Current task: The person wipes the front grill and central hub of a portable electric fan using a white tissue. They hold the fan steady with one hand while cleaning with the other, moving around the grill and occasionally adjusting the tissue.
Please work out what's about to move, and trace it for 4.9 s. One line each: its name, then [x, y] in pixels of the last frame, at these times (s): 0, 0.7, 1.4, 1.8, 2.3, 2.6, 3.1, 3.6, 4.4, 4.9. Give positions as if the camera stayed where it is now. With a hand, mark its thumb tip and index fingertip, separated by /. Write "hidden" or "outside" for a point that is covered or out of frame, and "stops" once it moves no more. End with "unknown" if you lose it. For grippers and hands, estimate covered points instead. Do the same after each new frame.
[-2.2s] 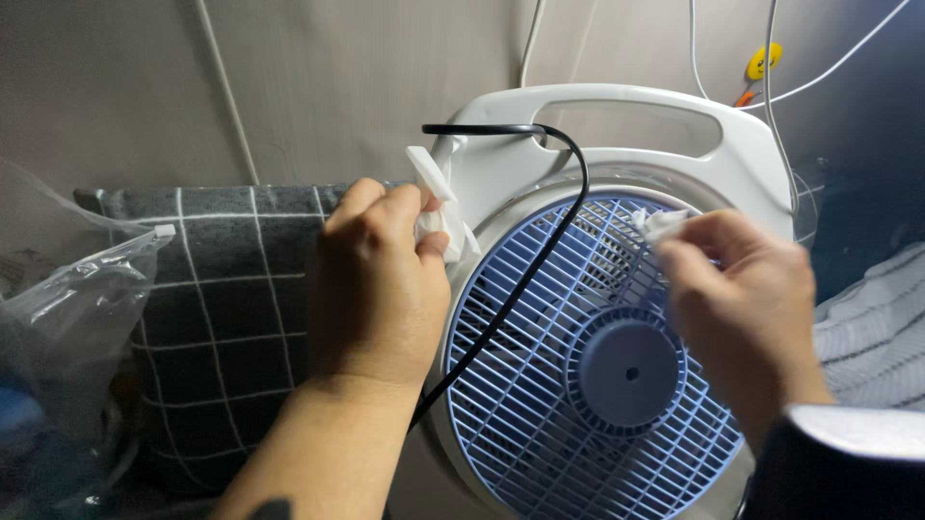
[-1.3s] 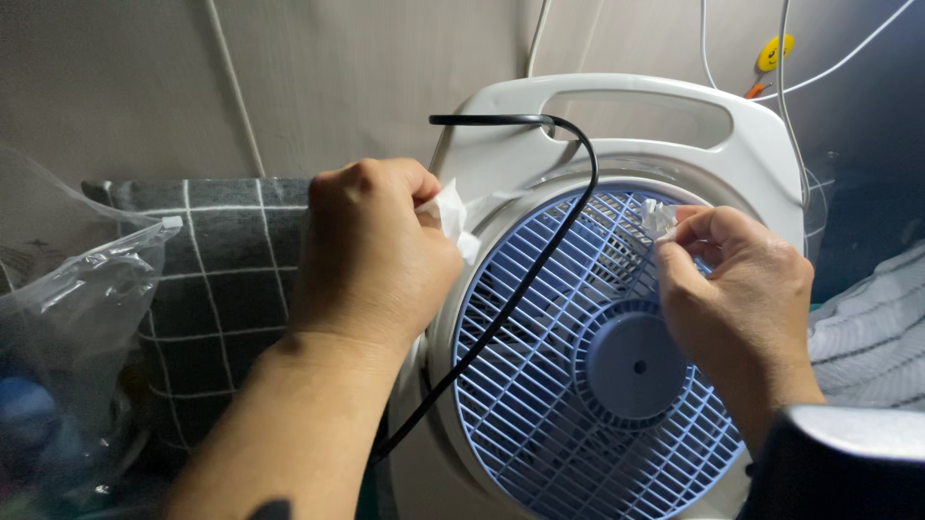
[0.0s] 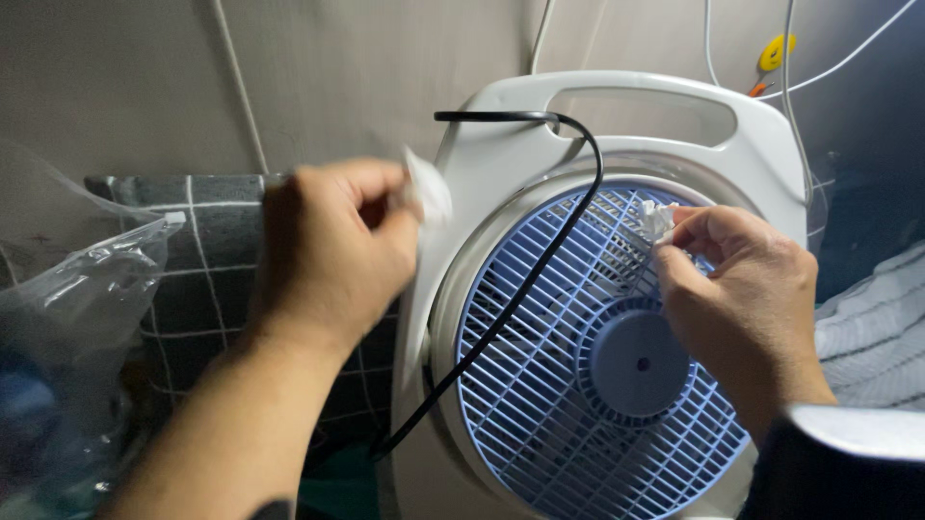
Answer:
white tissue: [426, 191] [414, 250] [452, 193] [445, 177] [470, 187] [469, 191] [593, 248] [555, 268] [630, 312] [615, 317]
crumpled white tissue: [656, 221] [649, 235] [656, 227] [698, 227] [679, 227] [699, 255] [675, 226] [673, 243] [680, 264] [688, 275]
left hand: [415, 192]/[418, 188] [431, 252]/[389, 254] [463, 202]/[429, 201] [456, 196]/[422, 194] [474, 192]/[445, 197] [473, 200]/[443, 201] [576, 244]/[563, 244] [542, 273]/[526, 272] [608, 304]/[595, 302] [580, 308]/[567, 301]
right hand: [668, 247]/[667, 241] [671, 261]/[669, 264] [671, 256]/[679, 242] [716, 247]/[722, 239] [691, 253]/[702, 246] [714, 278]/[727, 269] [671, 247]/[678, 229] [680, 266]/[674, 255] [684, 287]/[678, 272] [687, 301]/[680, 284]

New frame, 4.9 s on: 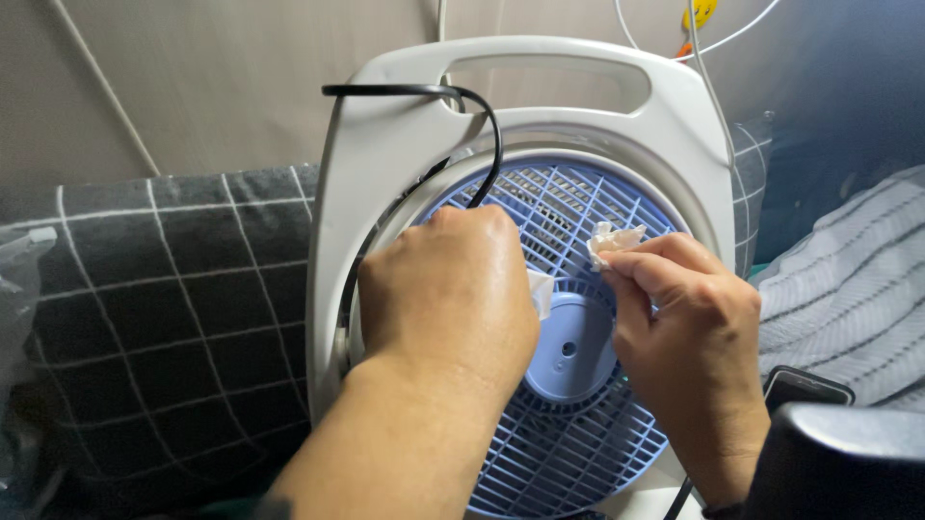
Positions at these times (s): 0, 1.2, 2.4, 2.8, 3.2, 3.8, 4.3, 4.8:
white tissue: [539, 293] [534, 294] [544, 422] [607, 249] [561, 259] [508, 271] [481, 284] [477, 288]
crumpled white tissue: [613, 243] [631, 300] [624, 332] [623, 276] [602, 294] [629, 280] [640, 314] [630, 315]
left hand: [502, 286]/[490, 280] [505, 292]/[486, 298] [512, 420]/[503, 412] [561, 268]/[548, 270] [521, 306]/[516, 306] [479, 265]/[471, 277] [456, 283]/[437, 290] [452, 282]/[442, 294]
right hand: [612, 270]/[605, 253] [633, 323]/[626, 311] [625, 347]/[627, 343] [630, 306]/[625, 290] [616, 318]/[615, 311] [625, 311]/[615, 291] [645, 332]/[641, 327] [644, 341]/[637, 342]

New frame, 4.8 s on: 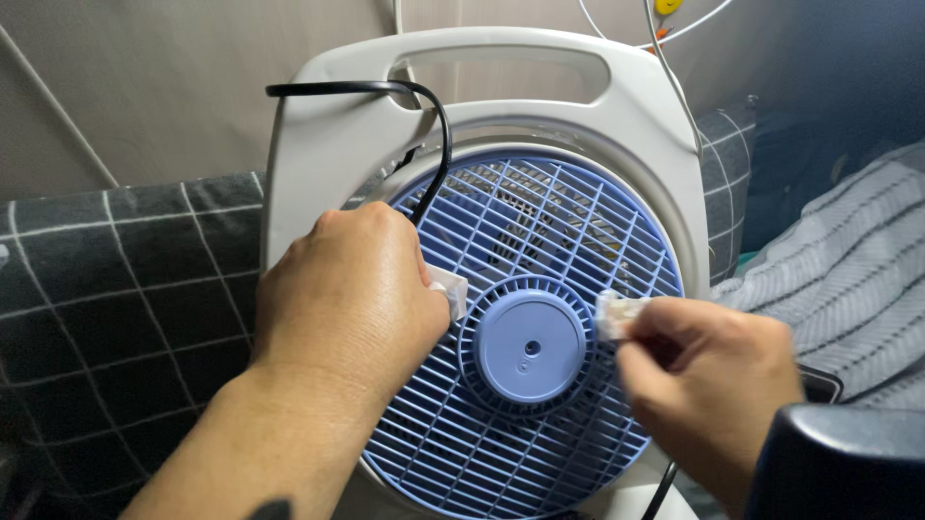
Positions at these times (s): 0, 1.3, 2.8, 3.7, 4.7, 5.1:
white tissue: [449, 292] [449, 285] [453, 286] [462, 279] stops
crumpled white tissue: [616, 315] [584, 423] [480, 465] [532, 309] [524, 209] [568, 242]
left hand: [423, 287]/[414, 298] [426, 279]/[417, 293] [427, 282]/[417, 283] [425, 279]/[415, 275] [452, 281]/[418, 269] [456, 277]/[420, 273]
right hand: [630, 342]/[624, 342] [592, 441]/[604, 444] [508, 467]/[503, 467] [541, 341]/[542, 330] [544, 239]/[542, 229] [588, 264]/[591, 265]

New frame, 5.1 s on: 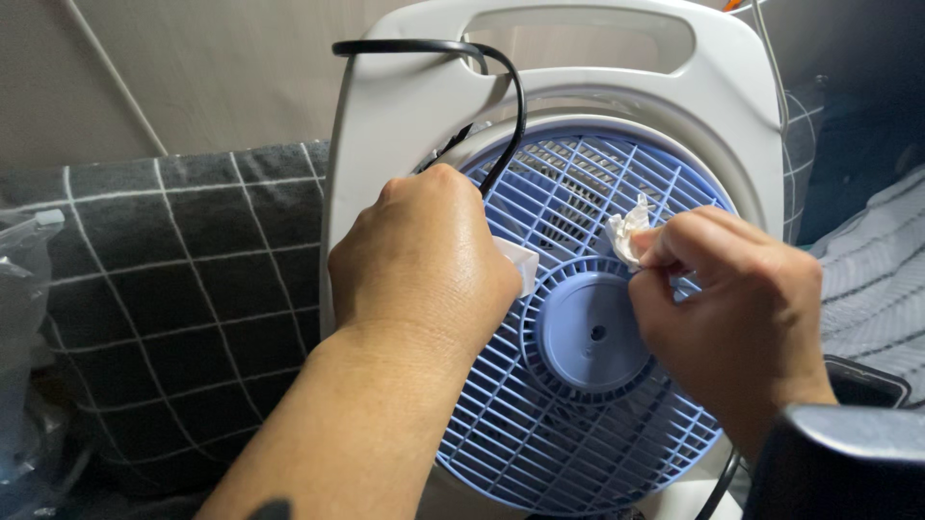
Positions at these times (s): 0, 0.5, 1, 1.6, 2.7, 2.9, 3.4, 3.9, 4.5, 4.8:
white tissue: [519, 266] [526, 267] [533, 283] [439, 315] [540, 241] [572, 236] [471, 57] [570, 51] [708, 85] [644, 184]
crumpled white tissue: [629, 233] [619, 191] [653, 220] [642, 219] [668, 198] [634, 212] [652, 205] [655, 210] [651, 216] [658, 212]
left hand: [510, 266]/[471, 260] [520, 265]/[475, 251] [522, 287]/[475, 243] [510, 314]/[480, 266] [556, 257]/[502, 223] [559, 248]/[496, 233] [559, 238]/[504, 226] [553, 212]/[510, 203] [640, 54]/[612, 26] [633, 187]/[613, 172]
right hand: [650, 256]/[655, 257] [644, 211]/[653, 216] [669, 235]/[665, 230] [669, 235]/[647, 212] [688, 212]/[668, 198] [655, 235]/[626, 207] [664, 243]/[635, 208] [661, 249]/[637, 210] [664, 256]/[638, 216] [667, 255]/[643, 224]

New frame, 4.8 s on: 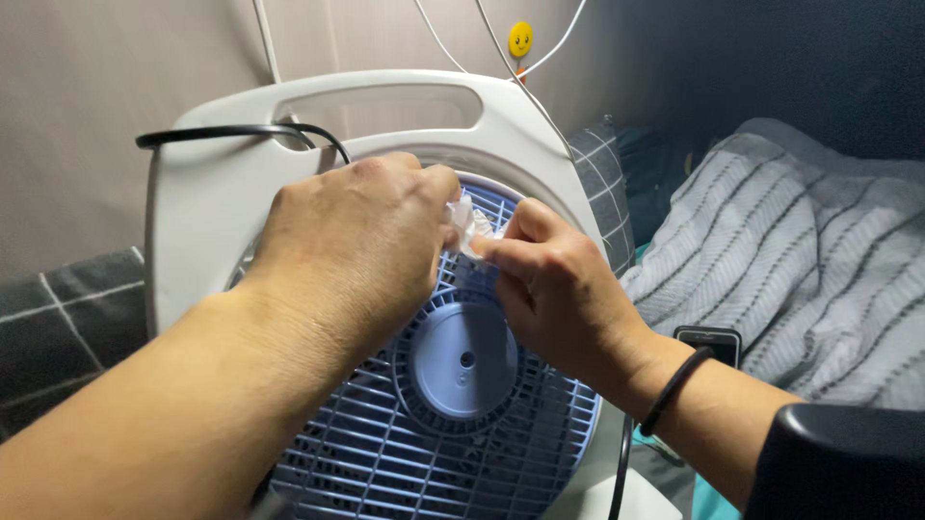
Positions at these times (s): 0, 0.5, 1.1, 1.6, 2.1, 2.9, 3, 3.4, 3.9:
white tissue: [458, 220] [459, 244] stops
crumpled white tissue: [481, 240] [493, 243] [527, 181] [507, 213] [562, 193] [555, 230] [554, 231] [558, 192] [547, 224]
left hand: [448, 223]/[433, 215] [429, 233]/[436, 238] [432, 242]/[447, 249] [439, 241]/[456, 242] [440, 250]/[463, 237] [443, 254]/[468, 237] stops
right hand: [500, 273]/[471, 252] [513, 276]/[482, 251] [556, 196]/[532, 191] [519, 222]/[504, 223] [590, 203]/[567, 202] [562, 242]/[552, 246] [561, 241]/[559, 254] [584, 212]/[554, 199] [560, 233]/[550, 242]

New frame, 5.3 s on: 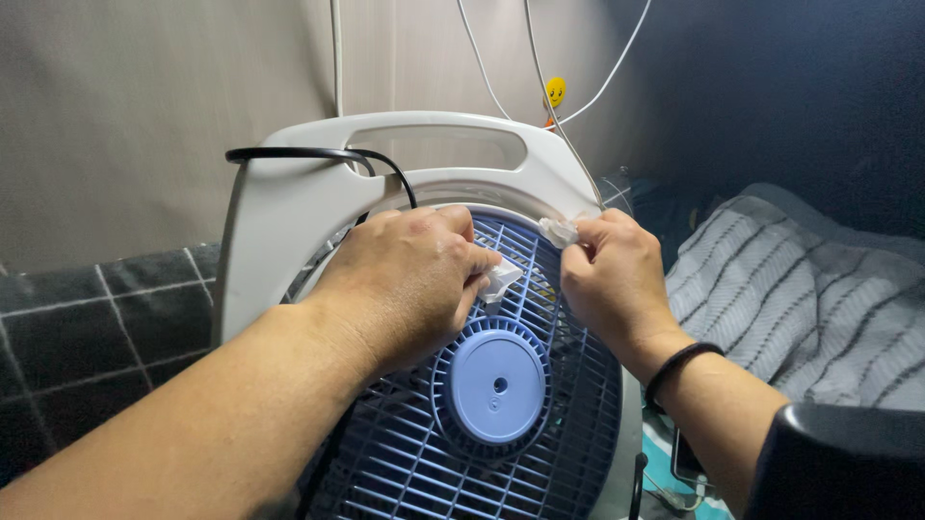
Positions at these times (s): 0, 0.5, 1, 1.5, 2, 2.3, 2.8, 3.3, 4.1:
crumpled white tissue: [558, 231] [607, 291] [622, 330] [549, 250] [528, 265] [521, 269] [524, 271] [536, 275] [543, 276]
left hand: [486, 286]/[500, 267] [481, 283]/[497, 267] [481, 281]/[496, 263] [489, 281]/[502, 264] [483, 277]/[497, 264] [482, 279]/[496, 264] [476, 280]/[491, 260] [490, 289]/[499, 263] [499, 310]/[518, 266]
right hand: [576, 245]/[560, 242] [613, 298]/[606, 302] [628, 339]/[622, 340] [566, 270]/[547, 250] [528, 280]/[507, 271] [531, 290]/[512, 279] [527, 310]/[512, 283] [523, 319]/[523, 294] [527, 314]/[535, 271]

